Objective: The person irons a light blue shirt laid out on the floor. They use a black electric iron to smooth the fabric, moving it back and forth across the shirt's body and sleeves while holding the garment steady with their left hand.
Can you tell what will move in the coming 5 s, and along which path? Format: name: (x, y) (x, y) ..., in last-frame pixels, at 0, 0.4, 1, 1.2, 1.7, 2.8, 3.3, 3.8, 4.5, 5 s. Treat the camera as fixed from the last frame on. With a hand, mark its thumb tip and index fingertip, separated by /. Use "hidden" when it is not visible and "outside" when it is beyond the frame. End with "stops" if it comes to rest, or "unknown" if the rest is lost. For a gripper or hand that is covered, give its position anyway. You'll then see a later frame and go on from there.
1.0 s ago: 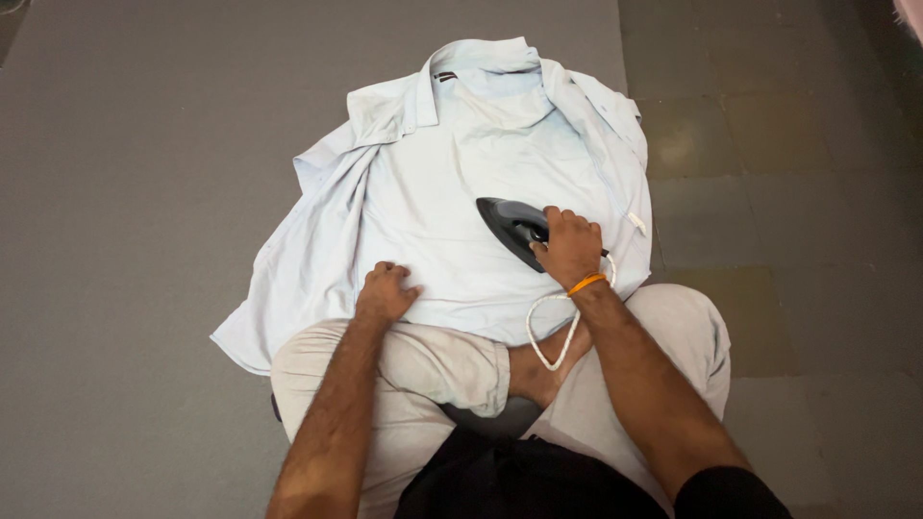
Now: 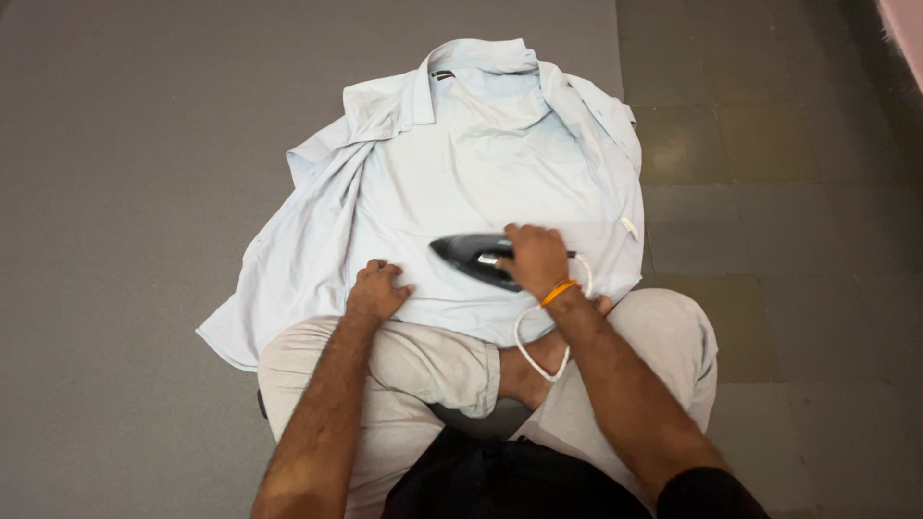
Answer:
black electric iron: (486, 259) (542, 221) (488, 267) (525, 234) (491, 254) (511, 237) (467, 265) (500, 242) (459, 278) (457, 281)
left hand: (412, 289)/(399, 271) (413, 290)/(400, 271) (412, 290)/(399, 271) (412, 291)/(400, 273) (411, 290)/(398, 271) (410, 290)/(398, 272) (406, 286)/(394, 271) (403, 281)/(374, 262) (401, 280)/(378, 266) (402, 285)/(404, 263)
right hand: (498, 264)/(509, 238) (549, 235)/(569, 201) (505, 269)/(510, 236) (539, 240)/(552, 215) (504, 269)/(518, 245) (521, 255)/(534, 229) (487, 275)/(493, 248) (512, 243)/(533, 238) (478, 278)/(496, 270) (472, 285)/(490, 274)

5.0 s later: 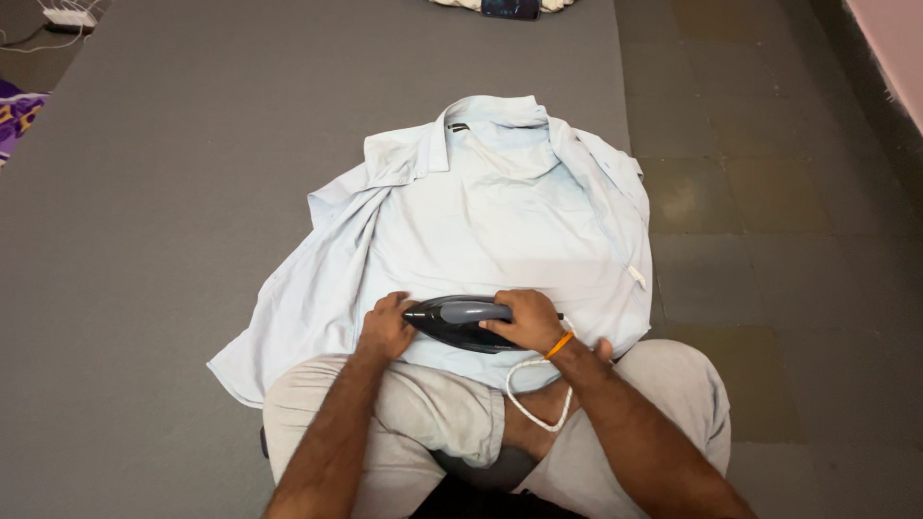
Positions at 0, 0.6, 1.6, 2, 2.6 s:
black electric iron: (467, 321) (434, 341) (528, 279) (471, 328) (546, 283)
left hand: (413, 324)/(415, 302) (434, 333)/(435, 299) (420, 327)/(403, 304) stops
right hand: (482, 326)/(499, 315) (457, 351)/(479, 334) (536, 284)/(552, 270) (487, 340)/(490, 314) (553, 291)/(567, 269)

